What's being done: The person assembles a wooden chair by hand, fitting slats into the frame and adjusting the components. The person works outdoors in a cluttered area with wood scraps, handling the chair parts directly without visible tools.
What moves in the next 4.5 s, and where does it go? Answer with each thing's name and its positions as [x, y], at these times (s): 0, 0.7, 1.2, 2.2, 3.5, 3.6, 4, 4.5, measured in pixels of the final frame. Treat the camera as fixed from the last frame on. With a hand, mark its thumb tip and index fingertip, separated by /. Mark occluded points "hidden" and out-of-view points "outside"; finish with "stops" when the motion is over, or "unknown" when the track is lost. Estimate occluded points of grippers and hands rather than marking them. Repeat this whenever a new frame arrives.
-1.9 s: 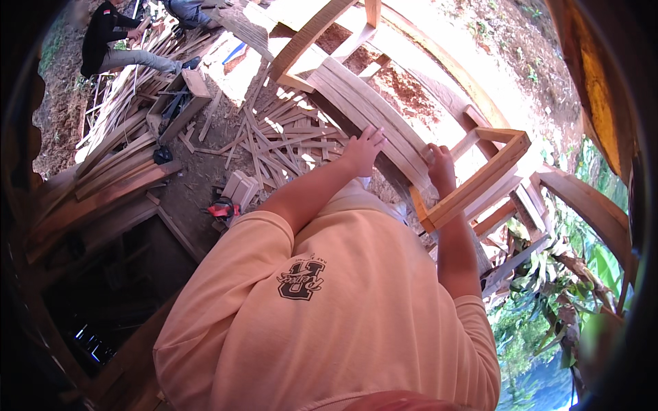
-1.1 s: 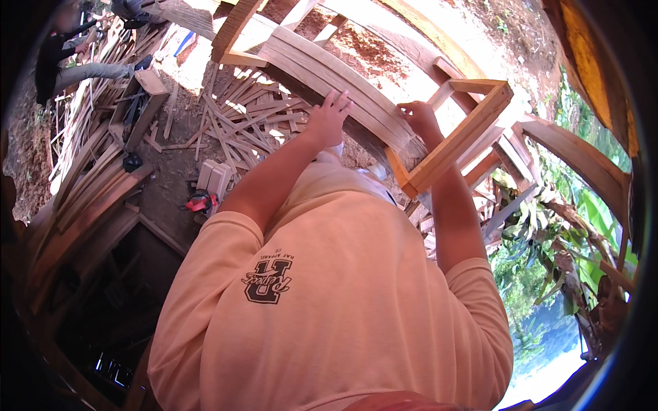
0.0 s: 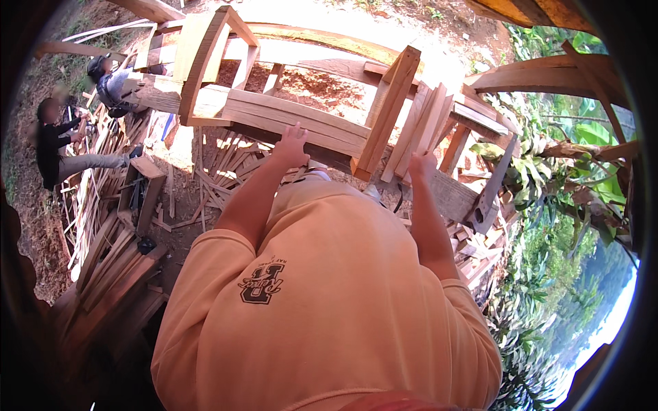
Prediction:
pinkish wooden slat: [433, 128] [359, 110] [290, 90] [309, 103] [303, 101] stops
pale wooden slat: hidden hidden hidden hidden [435, 131] [436, 130] [433, 140] [333, 100]
left hand: [306, 159]/[304, 131] [306, 160]/[302, 134] [262, 218]/[254, 211] [246, 84]/[223, 86] [300, 157]/[302, 134] [298, 165]/[301, 143] [283, 148]/[279, 130] [266, 162]/[259, 147]
right hand: [413, 153]/[421, 154] [414, 168]/[414, 153] [354, 112]/[348, 100] [386, 133]/[384, 122] [408, 144]/[422, 146] [408, 144]/[421, 146] [430, 201]/[437, 194] [390, 139]/[389, 130]

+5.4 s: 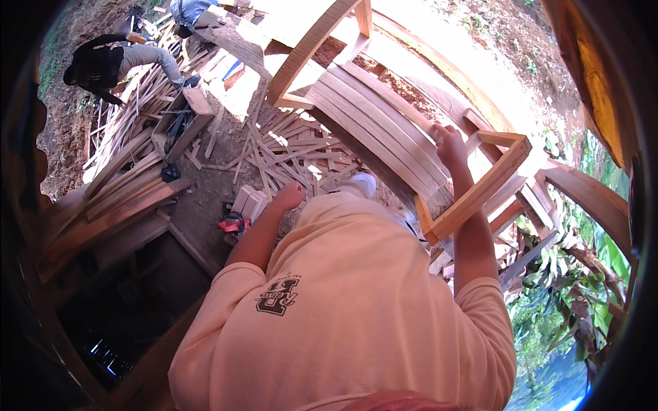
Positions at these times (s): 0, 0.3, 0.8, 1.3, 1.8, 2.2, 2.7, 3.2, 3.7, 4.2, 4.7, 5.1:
pale wooden slat: [394, 99] [394, 98] [410, 111] [411, 116] [411, 115] [406, 110] [406, 105] [404, 107] [402, 110] [408, 113] stops
left hand: [308, 191]/[302, 191] [342, 153]/[339, 147] [351, 66]/[324, 54] [363, 73]/[324, 60] [363, 74]/[326, 62] [326, 64]/[316, 54] [322, 67]/[317, 60] [325, 69]/[325, 62] [326, 71]/[328, 64] [337, 63]/[326, 60] [338, 68]/[328, 64] [338, 69]/[329, 65]
right hand: [440, 143]/[436, 126] [442, 142]/[436, 126] [463, 162]/[467, 153] [456, 174]/[461, 161] [454, 175]/[460, 161] [458, 171]/[462, 160] [465, 166]/[468, 163] [454, 166]/[464, 160] [455, 168]/[462, 159] [455, 172]/[462, 165] [452, 171]/[456, 167] [452, 172]/[456, 170]

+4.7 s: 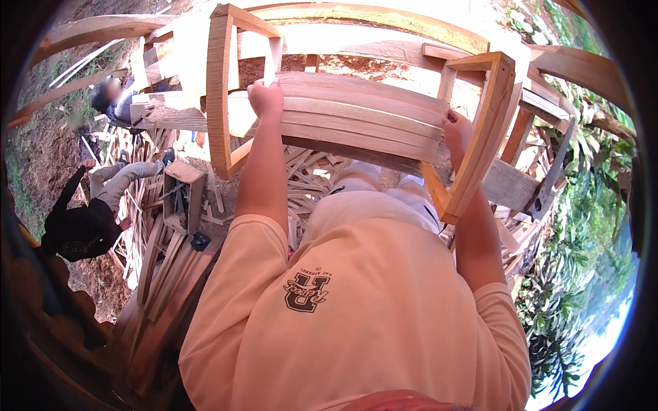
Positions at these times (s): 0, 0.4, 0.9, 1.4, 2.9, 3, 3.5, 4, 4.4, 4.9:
orange-brown wooden slat: hidden hidden hidden hidden [498, 126] [505, 133] [486, 179] [375, 70] [349, 67] [356, 70]
left hand: [275, 82]/[264, 82] [275, 83]/[265, 83] [274, 82]/[265, 82] [282, 72]/[258, 81] [340, 222]/[334, 224] [346, 214]/[340, 216] [349, 200]/[345, 200] [337, 209]/[334, 212] [337, 242]/[334, 243] [319, 189]/[315, 190]
right hand: [443, 116]/[444, 109] [444, 117]/[447, 111] [442, 119]/[446, 113] [445, 118]/[447, 111] [485, 141]/[486, 136] [492, 147]/[492, 141] [500, 217]/[507, 211] [430, 97]/[433, 85] [404, 77]/[404, 67] [426, 81]/[421, 68]

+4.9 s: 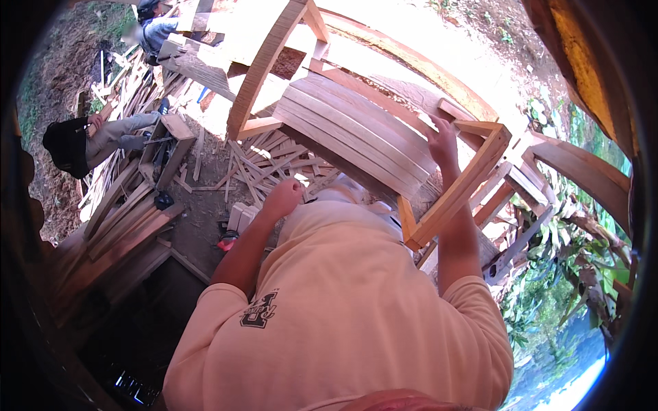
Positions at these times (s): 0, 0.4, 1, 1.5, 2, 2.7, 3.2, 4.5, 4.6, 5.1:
whitish wooden slat: [470, 182] [470, 182] [470, 182] [470, 182] [470, 182] [470, 182] [473, 180] [383, 82] stops
left hand: [301, 189]/[297, 188] [306, 81]/[308, 65] [306, 77]/[314, 60] [301, 79]/[313, 60] [301, 79]/[313, 60] [314, 152]/[321, 137] [306, 183]/[309, 167] [284, 220]/[279, 208] [284, 225]/[279, 215] [291, 223]/[284, 213]
right hand: [431, 130]/[432, 118] [450, 166]/[454, 149] [441, 168]/[444, 147] [441, 166]/[443, 147] [442, 167]/[444, 148] [455, 198]/[466, 202] [452, 186]/[463, 189] [428, 123]/[427, 112] [429, 121]/[427, 109] [424, 117]/[421, 104]

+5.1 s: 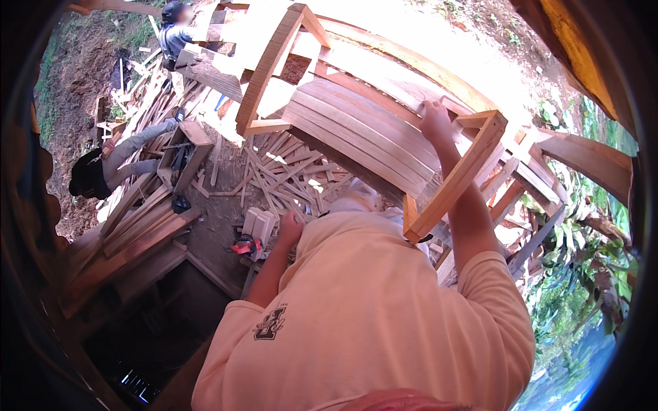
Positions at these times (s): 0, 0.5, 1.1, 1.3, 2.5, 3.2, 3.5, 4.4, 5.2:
whitish wooden slat: [382, 82] [392, 85] [389, 84] [384, 90] [394, 84] [391, 82] [389, 83] [392, 82] [396, 91]
left hand: [301, 224]/[295, 214] [300, 227]/[295, 220] [299, 224]/[295, 218] [299, 226]/[295, 221] [300, 230]/[296, 223] [299, 227]/[296, 221] [300, 223]/[297, 218] [298, 212]/[296, 206] [326, 63]/[308, 59]
right hand: [428, 117]/[425, 104] [424, 113]/[417, 99] [420, 108]/[420, 105] [416, 115]/[416, 110] [418, 109]/[416, 101] [419, 106]/[418, 99] [420, 106]/[419, 99] [416, 105]/[417, 99] [460, 127]/[466, 132]

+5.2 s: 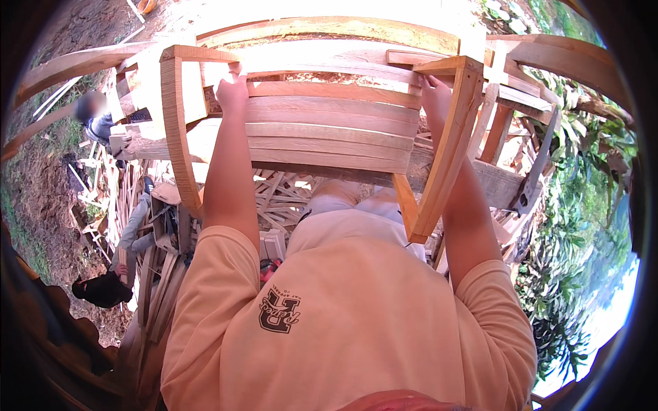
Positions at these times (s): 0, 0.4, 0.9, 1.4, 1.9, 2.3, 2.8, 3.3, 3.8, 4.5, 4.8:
whitish wooden slat: [333, 66] [337, 67] [337, 68] [337, 67] [335, 66] [335, 68] [334, 68] [336, 68] [337, 68] [335, 63] [343, 55]
left hand: [245, 74]/[227, 79] [250, 73]/[232, 76] [250, 73]/[238, 77] [251, 75]/[238, 79] [248, 68]/[230, 72] [245, 71]/[228, 73] [244, 70]/[227, 73] [243, 73]/[227, 73] [248, 69]/[228, 73] [254, 68]/[229, 68] [338, 156]/[325, 138]

